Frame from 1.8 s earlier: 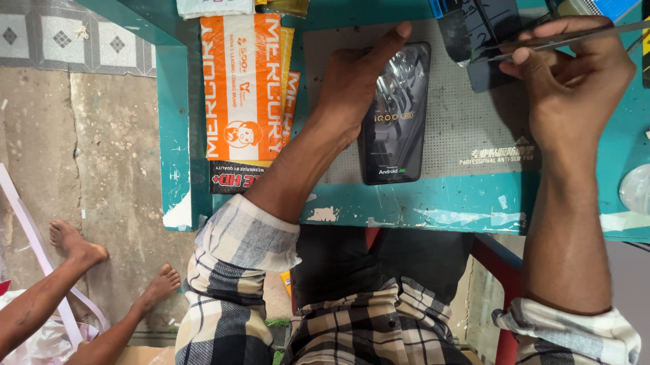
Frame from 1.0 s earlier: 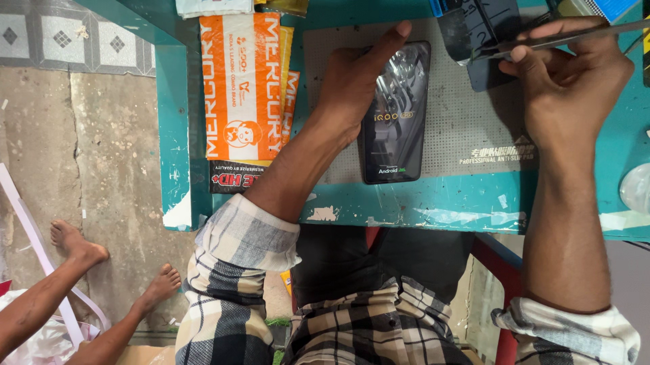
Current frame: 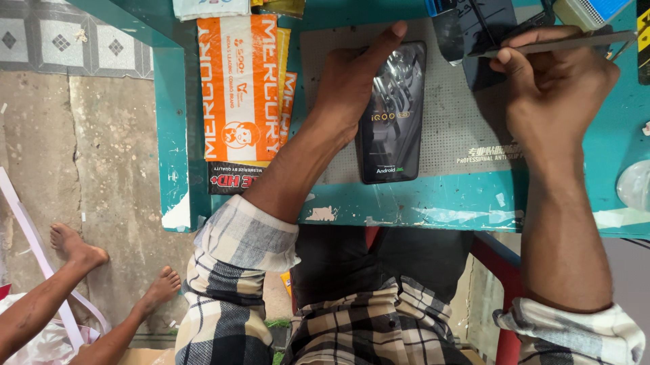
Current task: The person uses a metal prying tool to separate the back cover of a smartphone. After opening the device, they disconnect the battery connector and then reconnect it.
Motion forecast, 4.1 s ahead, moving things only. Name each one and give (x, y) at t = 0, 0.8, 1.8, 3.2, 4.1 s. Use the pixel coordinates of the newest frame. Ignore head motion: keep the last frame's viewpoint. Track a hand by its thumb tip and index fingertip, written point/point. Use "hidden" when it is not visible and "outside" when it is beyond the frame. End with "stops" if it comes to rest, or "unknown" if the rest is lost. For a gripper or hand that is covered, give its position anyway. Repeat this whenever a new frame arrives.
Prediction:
metal tweezers: (557, 45) (561, 43) (541, 20) (562, 31) (564, 27)
left hand: (399, 36)/(403, 39) (400, 34)/(404, 55) stops
right hand: (511, 49)/(512, 48) (520, 46)/(521, 46) (518, 30)/(513, 40) (528, 41)/(523, 43) (540, 36)/(532, 43)

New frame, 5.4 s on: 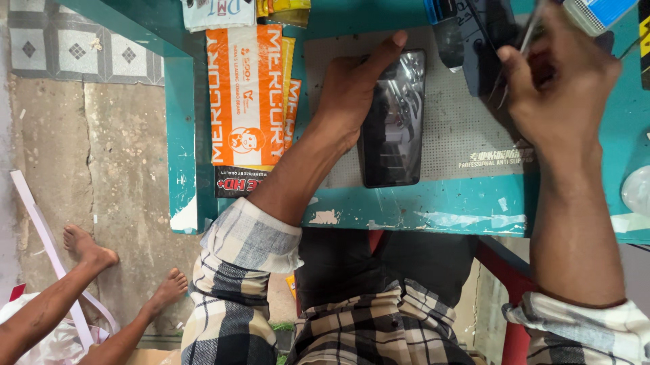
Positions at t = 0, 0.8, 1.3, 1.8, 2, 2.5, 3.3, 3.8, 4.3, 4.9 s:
black smartphone with open back: (393, 120) (397, 109) (388, 112) (383, 131) (382, 131) (384, 132) (384, 125) (427, 80) (411, 76) (406, 100)
metal tweezers: (522, 53) (498, 23) stops
left hand: (399, 42)/(406, 60) (385, 40)/(393, 37) (377, 36)/(379, 28) (378, 58)/(383, 72) (375, 69)/(379, 69) (381, 70)/(385, 67) (372, 64)/(378, 61) (380, 95)/(394, 12) (387, 105)/(414, 27) (374, 52)/(426, 54)
right hand: (509, 53)/(539, 7) (450, 85)/(434, 83) (427, 113)/(418, 99) (418, 145)/(412, 132) (418, 150)/(412, 131) (420, 151)/(416, 132) (413, 169)/(409, 137) (439, 105)/(455, 96) (408, 116)/(410, 105) (478, 69)/(471, 62)

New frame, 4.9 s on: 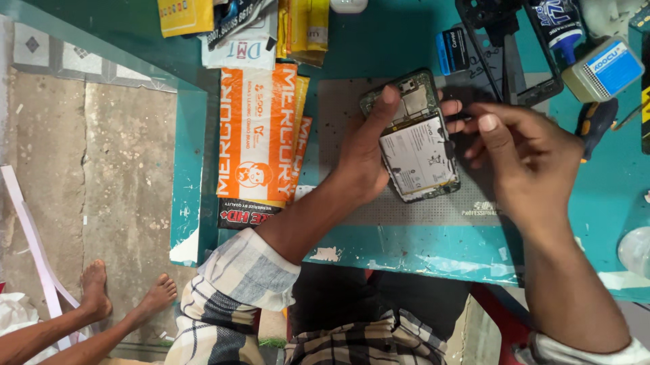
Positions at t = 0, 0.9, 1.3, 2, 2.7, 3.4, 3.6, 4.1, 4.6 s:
black smartphone with open back: (412, 139) (408, 137) (393, 121) (395, 122) (398, 124) (395, 121) stops
left hand: (385, 93)/(434, 94) (396, 89)/(434, 96) (362, 73)/(411, 75) (371, 76)/(415, 79) (382, 83)/(420, 93) (375, 77)/(415, 83) (373, 74)/(412, 79) (380, 80)/(412, 81) (374, 81)/(408, 82)
right hand: (485, 117)/(477, 108) (467, 135)/(462, 122) (450, 163)/(451, 140) (442, 163)/(446, 128) (441, 164)/(445, 116) (447, 160)/(459, 117) (437, 156)/(453, 133) (432, 151)/(438, 138) (421, 156)/(430, 126)

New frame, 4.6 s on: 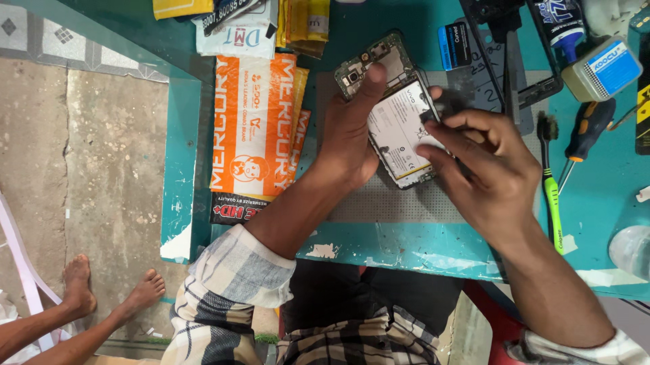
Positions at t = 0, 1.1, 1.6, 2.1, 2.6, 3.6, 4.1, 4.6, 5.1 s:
black smartphone with open back: (393, 113) (416, 117) (412, 115) (413, 118) (427, 132) (431, 145) (432, 155) (428, 161) (424, 169)
left hand: (375, 75)/(408, 77) (439, 143)/(429, 108) (435, 139)/(424, 93) (438, 140)/(428, 96) (449, 158)/(439, 101) (449, 171)/(431, 113) (450, 181)/(433, 130) (437, 147)/(440, 138) (441, 149)/(437, 135)
right hand: (419, 152)/(429, 123) (477, 135)/(483, 113) (469, 145)/(473, 117) (465, 146)/(473, 118) (468, 138)/(483, 116) (466, 150)/(489, 126) (475, 158)/(499, 136) (468, 152)/(485, 138) (469, 152)/(480, 143)

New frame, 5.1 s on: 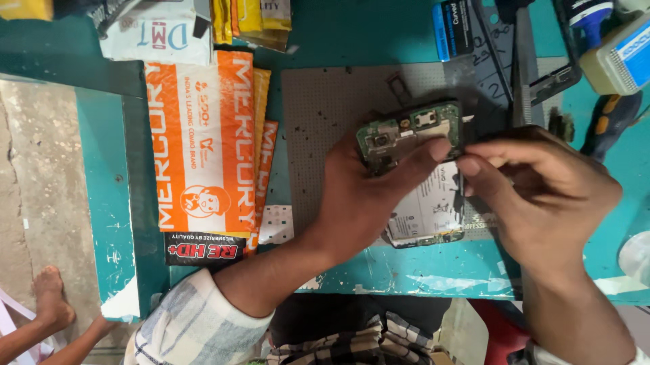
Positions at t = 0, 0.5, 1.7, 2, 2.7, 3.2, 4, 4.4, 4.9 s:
black smartphone with open back: (416, 175) (412, 209) (406, 343) (405, 345) (407, 338) (403, 332) (374, 270) (374, 266) (374, 280)
metal tweezers: (522, 75) (522, 75) (522, 75) (522, 75) (522, 75) hidden hidden hidden outside
left hand: (437, 156)/(431, 136) (436, 191)/(434, 174) (426, 335)/(415, 304) (423, 337)/(416, 302) (428, 341)/(410, 310) (422, 333)/(405, 304) (377, 242)/(381, 225) (372, 237)/(377, 214) (379, 259)/(375, 239)
right hand: (468, 154)/(481, 143) (468, 180)/(480, 172) (457, 322)/(475, 317) (452, 327)/(475, 321) (459, 324)/(479, 315) (450, 314)/(471, 310) (520, 91)/(536, 88) (616, 49)/(603, 53) (472, 307)/(517, 291)

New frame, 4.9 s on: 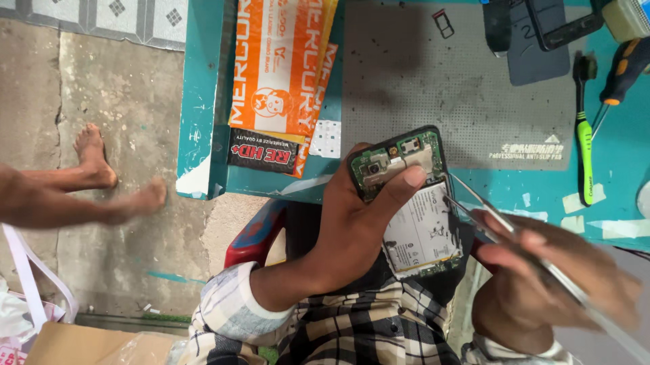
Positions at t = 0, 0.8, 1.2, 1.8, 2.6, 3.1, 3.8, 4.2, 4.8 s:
black smartphone with open back: (408, 202) (402, 201) (396, 198) (393, 190) (386, 180) (389, 180) (397, 177) stops
metal tweezers: (543, 266) (454, 255) (437, 246) (432, 236) (427, 220) (460, 214) (481, 182) (477, 179) (502, 118)
left hand: (416, 175)/(410, 168) (427, 176)/(410, 168) (424, 174)/(411, 169) (407, 162)/(406, 156) (403, 149)/(403, 143) (398, 148)/(400, 143) (407, 149)/(406, 145) (400, 148)/(400, 141) (391, 137)/(398, 134)
right hand: (495, 248)/(539, 229) (439, 242)/(458, 240) (435, 246)/(438, 237) (428, 229)/(430, 230) (422, 203)/(421, 214) (441, 198)/(458, 203) (462, 179)/(473, 174) (463, 174)/(471, 169) (504, 115)/(501, 101)

